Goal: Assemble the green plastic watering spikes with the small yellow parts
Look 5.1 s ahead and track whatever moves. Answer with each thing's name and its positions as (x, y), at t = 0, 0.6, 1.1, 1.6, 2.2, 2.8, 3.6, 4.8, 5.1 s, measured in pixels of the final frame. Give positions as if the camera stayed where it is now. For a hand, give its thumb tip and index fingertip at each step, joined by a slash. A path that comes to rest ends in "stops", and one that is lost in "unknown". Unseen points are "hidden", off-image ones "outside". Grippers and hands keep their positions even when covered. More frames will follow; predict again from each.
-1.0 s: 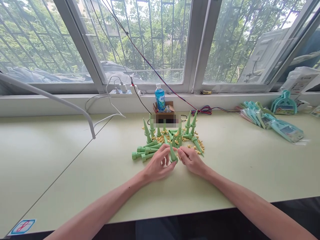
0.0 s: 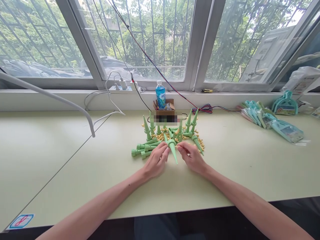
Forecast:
small yellow valve: (177, 147) (176, 150) hidden hidden (178, 152) (179, 153) (177, 150) hidden hidden
left hand: (168, 149)/(168, 161) (174, 153)/(170, 160) (174, 159)/(180, 148) (170, 152)/(170, 156) (176, 156)/(170, 163) (174, 157)/(176, 152) (175, 152)/(169, 162) (173, 158)/(177, 148) (173, 160)/(177, 149)
right hand: (178, 146)/(177, 151) (178, 147)/(179, 154) (179, 147)/(183, 157) (182, 147)/(185, 156) (180, 148)/(185, 158) (178, 147)/(184, 157) (178, 148)/(180, 155) (179, 147)/(185, 158) (180, 147)/(185, 158)

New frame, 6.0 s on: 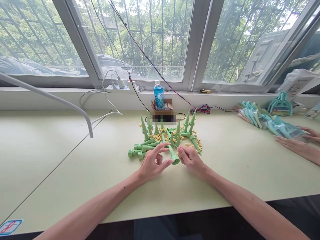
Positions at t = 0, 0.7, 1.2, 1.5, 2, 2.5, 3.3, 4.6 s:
left hand: (172, 160)/(170, 145) (173, 162)/(173, 146) (172, 161)/(177, 147) (175, 166)/(183, 150) (179, 171)/(186, 165) (173, 159)/(177, 161) (168, 150)/(171, 156) (179, 169)/(185, 161)
right hand: (178, 148)/(184, 158) (177, 146)/(183, 158) (178, 146)/(182, 157) (179, 145)/(183, 155) (182, 141)/(186, 154) (182, 143)/(186, 155) (178, 148)/(184, 159) (182, 141)/(186, 154)

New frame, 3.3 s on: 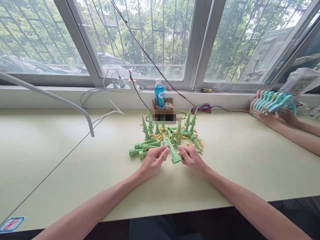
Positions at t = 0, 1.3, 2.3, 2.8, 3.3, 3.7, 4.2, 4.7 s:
green plastic watering spike: (174, 153) (179, 150) (174, 154) (179, 153) (179, 151) (175, 153) (179, 149) (175, 153)
left hand: (169, 149)/(172, 155) (179, 168)/(186, 160) (171, 157)/(177, 143) (177, 172)/(187, 166) (169, 147)/(166, 168) (170, 160)/(177, 147) (178, 168)/(183, 162) (170, 150)/(166, 163)
right hand: (179, 147)/(185, 158) (183, 141)/(187, 153) (178, 147)/(184, 158) (183, 141)/(187, 153) (183, 143)/(188, 154) (178, 146)/(184, 157) (184, 141)/(189, 153) (180, 146)/(186, 157)

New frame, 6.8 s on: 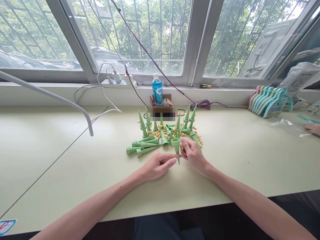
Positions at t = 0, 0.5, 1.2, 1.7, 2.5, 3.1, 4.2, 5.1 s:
green plastic watering spike: (177, 147) (175, 150) (175, 152) (176, 145) (173, 152) (175, 152) (171, 150) (174, 153)
small yellow valve: (181, 147) (180, 149) (179, 152) hidden hidden hidden (176, 152) (177, 150)
left hand: (176, 160)/(180, 163) (171, 147)/(167, 167) (175, 158)/(173, 158) (171, 150)/(170, 146) (175, 156)/(171, 158) (168, 153)/(176, 146) (175, 157)/(168, 159) (176, 151)/(171, 163)
right hand: (181, 138)/(186, 151) (179, 143)/(185, 154) (178, 145)/(183, 156) (180, 140)/(184, 151) (177, 144)/(182, 156) stops

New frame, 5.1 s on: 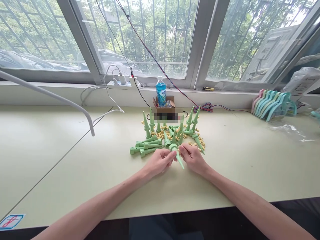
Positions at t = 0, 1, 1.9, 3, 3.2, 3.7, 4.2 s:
left hand: (178, 152)/(173, 164) (171, 156)/(175, 155) (176, 153)/(171, 160) (174, 152)/(170, 160) (177, 153)/(171, 160) (179, 158)/(172, 157) (176, 157)/(180, 149)

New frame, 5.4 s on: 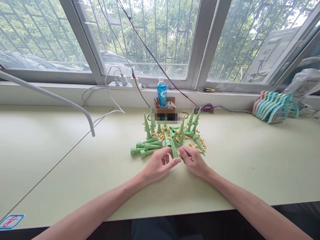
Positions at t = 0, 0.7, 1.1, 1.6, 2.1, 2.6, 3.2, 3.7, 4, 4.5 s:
green plastic watering spike: (174, 151) (176, 152) (177, 151) (176, 155) (177, 158) (178, 155) (175, 154) (175, 156) (175, 153) (177, 150)
left hand: (180, 159)/(171, 161) (178, 158)/(175, 151) (174, 149)/(173, 160) (177, 152)/(173, 166) (180, 161)/(171, 163) (178, 159)/(179, 158) (172, 145)/(172, 165) (177, 153)/(170, 163) (179, 157)/(173, 159) (175, 153)/(174, 149)

